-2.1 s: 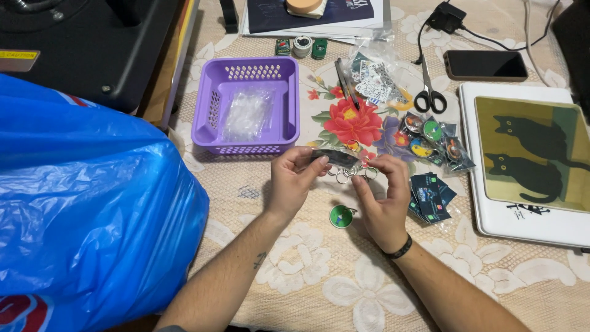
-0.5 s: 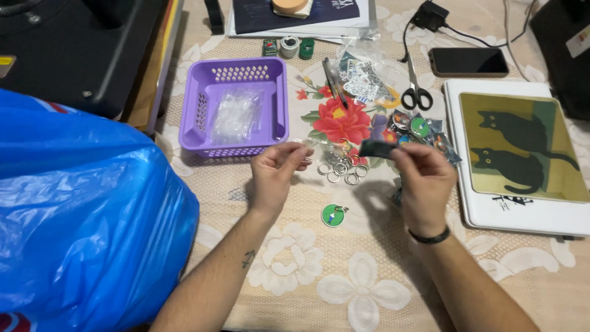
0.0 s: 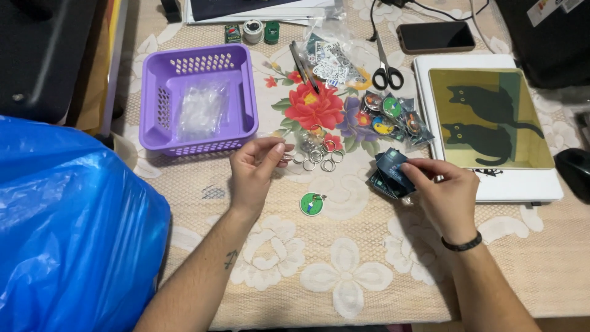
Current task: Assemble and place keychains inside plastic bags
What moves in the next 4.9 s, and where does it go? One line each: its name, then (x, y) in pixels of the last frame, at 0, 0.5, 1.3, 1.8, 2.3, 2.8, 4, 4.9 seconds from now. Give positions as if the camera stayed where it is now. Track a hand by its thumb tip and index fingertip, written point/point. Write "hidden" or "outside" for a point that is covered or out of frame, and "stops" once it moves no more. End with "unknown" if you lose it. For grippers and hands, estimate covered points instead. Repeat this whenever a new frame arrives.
small clear plastic bag: (295, 148) (327, 159) (324, 151) (200, 94) (192, 112) (192, 112) hidden hidden
left hand: (282, 145)/(282, 140) (312, 162)/(312, 151) (300, 164)/(296, 142) (293, 167)/(287, 150) (293, 169)/(292, 158) (293, 166)/(294, 157) (304, 202)/(312, 195) (303, 202)/(315, 200)
right hand: (400, 167)/(409, 159) (339, 173)/(348, 138) (353, 150)/(357, 142) (197, 72)/(194, 68) (218, 99)/(208, 91) (316, 204)/(313, 189) (316, 201)/(317, 192) (321, 206)/(322, 205)

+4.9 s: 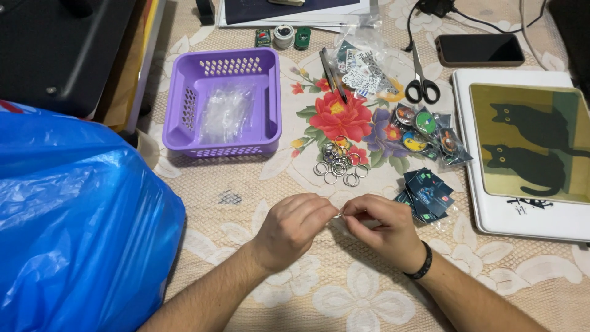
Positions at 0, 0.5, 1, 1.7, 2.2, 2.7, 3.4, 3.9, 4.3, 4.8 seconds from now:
round green keychain charm: (335, 216) (334, 220) (332, 214) (328, 214) (331, 211) (329, 212) (332, 211) (320, 177) (320, 181) (290, 36)
metal key ring: (340, 214) (340, 213) (340, 213) (338, 213) (340, 212) (342, 211) (334, 232) (353, 172) hidden hidden
left hand: (327, 211)/(339, 209) (330, 213)/(338, 210) (330, 226)/(329, 219) (327, 229)/(327, 224) (330, 220)/(329, 216) (328, 228)/(330, 222) (331, 228)/(335, 219) (315, 176)/(315, 169) (315, 179)/(312, 157) (306, 171)/(300, 149)
right hand: (344, 216)/(345, 215) (346, 223)/(341, 221) (342, 216)/(341, 209) (342, 215)/(332, 210) (347, 215)/(333, 198) (343, 215)/(338, 220) (334, 235)/(345, 238) (358, 174)/(357, 167) (326, 194)/(321, 168) (292, 52)/(290, 23)

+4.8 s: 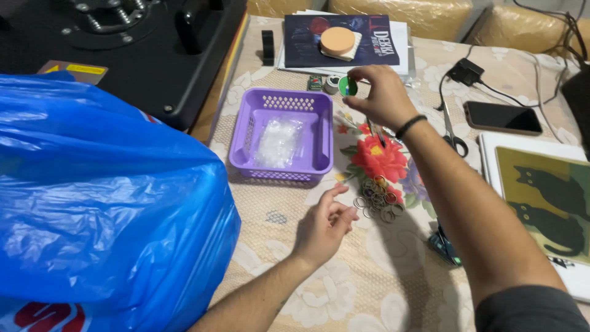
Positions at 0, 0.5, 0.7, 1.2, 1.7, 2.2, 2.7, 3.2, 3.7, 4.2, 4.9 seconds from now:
round green keychain charm: (348, 87) (332, 85) (330, 85) (331, 85) (340, 83) stops
round green keychain charm: (465, 177) (465, 177) (465, 177) (465, 177) (465, 177) (457, 180) (463, 165) (356, 231) (353, 236) (355, 221) (373, 225)
dark printed card: hidden hidden hidden hidden hidden hidden (476, 179) (366, 216) (367, 225) (368, 216) (385, 217)
small clear plastic bag: hidden hidden hidden hidden hidden (462, 186) (470, 173) (363, 222) (363, 230) (366, 221) (385, 214)
left hand: (353, 209)/(347, 187) (346, 217)/(343, 201) (346, 218)/(344, 201) (348, 218)/(348, 202) (347, 224)/(350, 220) (364, 244)/(365, 222) (361, 234)/(357, 217) (358, 228)/(356, 213) (360, 230)/(360, 213) (351, 221)/(340, 189) (388, 211)/(392, 201)
right hand: (347, 100)/(349, 76) (335, 96)/(333, 79) (333, 95)/(331, 81) (334, 95)/(333, 72) (407, 133)/(405, 109) (453, 202)/(461, 175) (470, 182)/(471, 176) (384, 237)/(378, 222) (388, 231)/(385, 214) (395, 223)/(388, 221) (376, 234)/(374, 230)

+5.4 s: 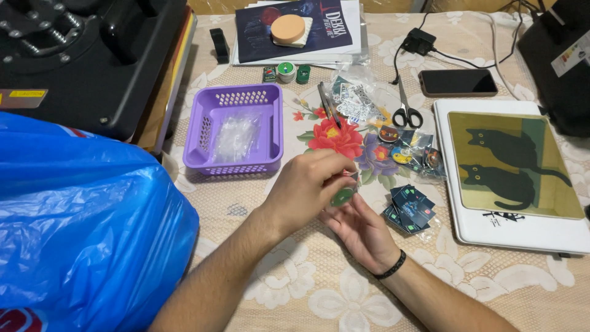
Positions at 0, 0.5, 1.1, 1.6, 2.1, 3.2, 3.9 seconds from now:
round green keychain charm: (342, 196) (343, 197) (336, 211) (331, 223) stops
dark printed card: (339, 179) (336, 172) (326, 168) (323, 173) (326, 176) hidden (338, 189)
small clear plastic bag: (346, 185) (337, 177) (328, 171) (328, 176) (330, 179) (351, 202) (343, 194)
left hand: (352, 180)/(356, 170) (332, 167)/(336, 156) (320, 163)/(321, 153) (316, 166)/(316, 158) (317, 170)/(317, 163) (344, 207)/(349, 201) (343, 206)/(342, 206)
right hand: (354, 192)/(335, 186) (355, 194)/(342, 193) (317, 233)/(321, 220) (356, 202)/(351, 192) (355, 202)/(351, 186) (356, 205)/(361, 199) (346, 212)/(347, 199)

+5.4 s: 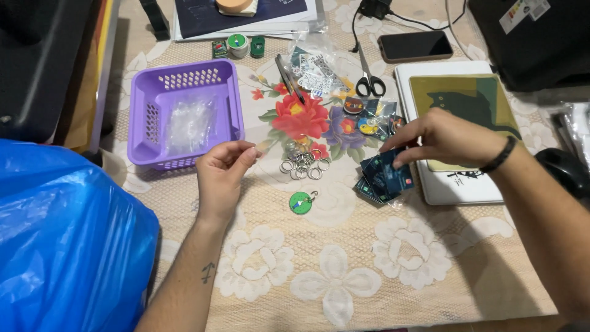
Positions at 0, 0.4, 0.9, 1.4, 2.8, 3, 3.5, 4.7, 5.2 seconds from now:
round green keychain charm: (301, 202) (301, 202) (301, 202) (301, 202) (296, 187) (300, 187) (296, 189) (295, 195) (290, 197)
dark printed card: (387, 172) (375, 172) stops
small clear plastic bag: (270, 150) (270, 152) (284, 141) (180, 121) (174, 117) (174, 117) hidden hidden hidden
metal key ring: (313, 195) (313, 195) (313, 195) (313, 195) (303, 176) (305, 178) (305, 183) (305, 194) (303, 188)
left hand: (255, 150)/(253, 145) (266, 155)/(263, 147) (264, 152)/(263, 147) (265, 159)/(270, 159) (283, 193)/(296, 170) (287, 191)/(296, 178) (285, 190)/(292, 183) (285, 193)/(291, 190) (287, 196)/(285, 193)
right hand: (396, 167)/(381, 152) (369, 169)/(356, 137) (301, 132)/(303, 125) (186, 110)/(180, 101) (297, 183)/(294, 179) (299, 182)/(299, 171) (302, 184)/(300, 174) (305, 188)/(301, 191) (300, 192)/(294, 178)

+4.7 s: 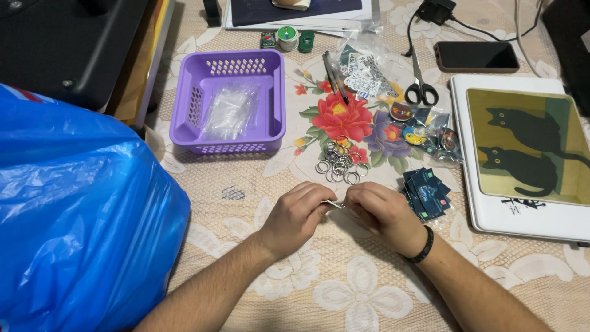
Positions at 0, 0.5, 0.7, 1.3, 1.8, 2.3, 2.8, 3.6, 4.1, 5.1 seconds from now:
round green keychain charm: (332, 204) (328, 206) (334, 205) (329, 203) (334, 211) (333, 208) (336, 212) (323, 197) (321, 174) (319, 90)
metal key ring: (343, 205) (342, 198) (346, 201) (340, 195) (345, 202) (343, 201) (345, 203) (334, 219) (345, 172) hidden
left hand: (328, 203)/(336, 200) (333, 207)/(332, 204) (336, 213)/(332, 209) (333, 210)/(328, 205) (335, 218)/(332, 210) (337, 216)/(334, 208) (331, 219)/(332, 211) (328, 204)/(326, 200) (316, 179)/(317, 159) (298, 172)/(292, 152)
right hand: (351, 200)/(346, 203) (344, 204)/(339, 189) (344, 202)/(339, 192) (345, 199)/(341, 173) (343, 204)/(340, 196) (346, 204)/(340, 201) (343, 205)/(341, 199) (335, 221)/(332, 216) (355, 178)/(347, 171) (311, 109)/(311, 74)

